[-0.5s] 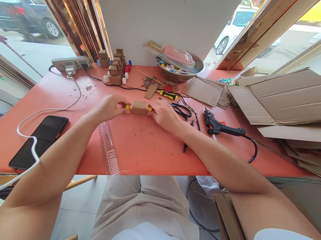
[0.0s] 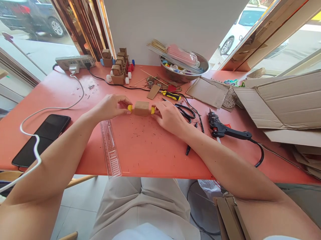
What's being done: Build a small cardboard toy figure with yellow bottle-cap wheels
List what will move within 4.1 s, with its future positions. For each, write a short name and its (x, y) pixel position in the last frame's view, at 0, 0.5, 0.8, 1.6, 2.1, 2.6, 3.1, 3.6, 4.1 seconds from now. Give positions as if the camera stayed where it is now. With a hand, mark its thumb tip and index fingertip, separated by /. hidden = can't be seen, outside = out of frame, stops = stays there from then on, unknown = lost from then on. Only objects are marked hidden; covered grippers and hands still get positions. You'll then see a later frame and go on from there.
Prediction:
cardboard toy body with yellow cap wheels: (142, 109) (142, 108) (142, 108) (137, 104) (137, 104) (137, 106) (137, 108) stops
left hand: (130, 112)/(131, 106) (131, 111)/(132, 107) (131, 112)/(131, 109) (135, 109)/(134, 100) (134, 114)/(133, 99) (129, 115)/(130, 104) (126, 115)/(129, 106) (127, 114)/(131, 104) (125, 116)/(131, 104)
right hand: (151, 115)/(149, 112) (152, 114)/(149, 112) (152, 114)/(148, 113) (151, 115)/(147, 101) (150, 115)/(147, 100) (150, 120)/(149, 115) (151, 120)/(151, 120) (149, 120)/(149, 121) (155, 97)/(151, 95)

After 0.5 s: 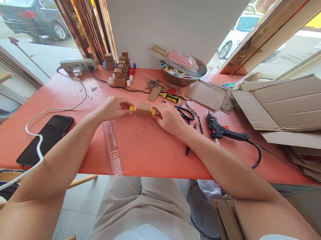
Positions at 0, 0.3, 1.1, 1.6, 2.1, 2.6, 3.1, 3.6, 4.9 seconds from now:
cardboard toy body with yellow cap wheels: (143, 110) (143, 110) (138, 106) (138, 106) (138, 108) (137, 110) (137, 110) (140, 111) (149, 101)
left hand: (132, 113)/(133, 108) (132, 113)/(132, 110) (136, 110)/(135, 102) (134, 115)/(134, 101) (130, 116)/(131, 106) (127, 116)/(130, 107) (128, 116)/(132, 106) (126, 117)/(132, 106) (163, 73)/(150, 104)
right hand: (152, 116)/(149, 114) (153, 115)/(149, 114) (151, 116)/(147, 103) (151, 117)/(148, 102) (151, 122)/(150, 116) (151, 122)/(151, 122) (150, 122)/(149, 123) (156, 99)/(151, 97) (149, 98)/(156, 104)

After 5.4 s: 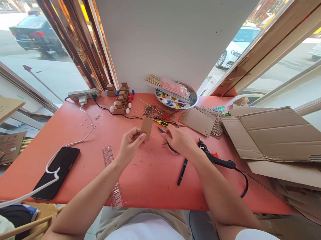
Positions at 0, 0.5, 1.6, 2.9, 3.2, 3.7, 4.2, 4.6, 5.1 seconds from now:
black-handled scissors: (168, 139) (167, 134) (167, 133) (164, 134) (164, 134) (165, 135) (184, 122) (177, 125) (168, 128)
small cardboard rectangle: (146, 129) (140, 126) (151, 109) (155, 114) (157, 115) (159, 117) (157, 116) (153, 131) (147, 129)
left hand: (152, 134)/(145, 137) (148, 131)/(139, 131) (159, 116)/(150, 112) (164, 123)/(152, 122) (167, 125)/(153, 125) (173, 127)/(153, 127) (168, 124)/(158, 123) (162, 135)/(156, 134) (159, 131)/(151, 133)
right hand: (160, 137)/(162, 137) (168, 140)/(170, 139) (162, 134)/(161, 140) (154, 132)/(156, 143) (154, 131)/(156, 142) (155, 129)/(156, 143) (171, 117)/(168, 129) (159, 127)/(163, 134) (151, 133)/(156, 137)

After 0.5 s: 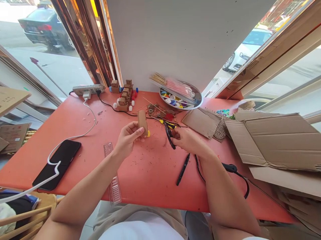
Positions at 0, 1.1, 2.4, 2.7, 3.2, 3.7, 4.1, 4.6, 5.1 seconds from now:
black-handled scissors: (169, 133) (170, 131) (167, 133) (167, 132) (168, 134) (188, 122) (181, 125) (171, 127) (172, 128)
small cardboard rectangle: (142, 123) (154, 107) (157, 112) (159, 113) (162, 116) (159, 114) (154, 128) (149, 126) (152, 132)
left hand: (150, 129)/(141, 129) (163, 115)/(153, 110) (167, 122)/(155, 121) (170, 124)/(155, 123) (176, 126)/(156, 125) (171, 123)/(161, 121) (165, 134)/(158, 133) (161, 130)/(153, 131) (161, 134)/(150, 131)
right hand: (169, 140)/(172, 139) (164, 132)/(162, 139) (156, 130)/(157, 142) (157, 129)/(157, 140) (158, 128)/(157, 142) (175, 116)/(171, 128) (162, 125)/(165, 133) (153, 131)/(158, 135) (154, 135)/(164, 138)

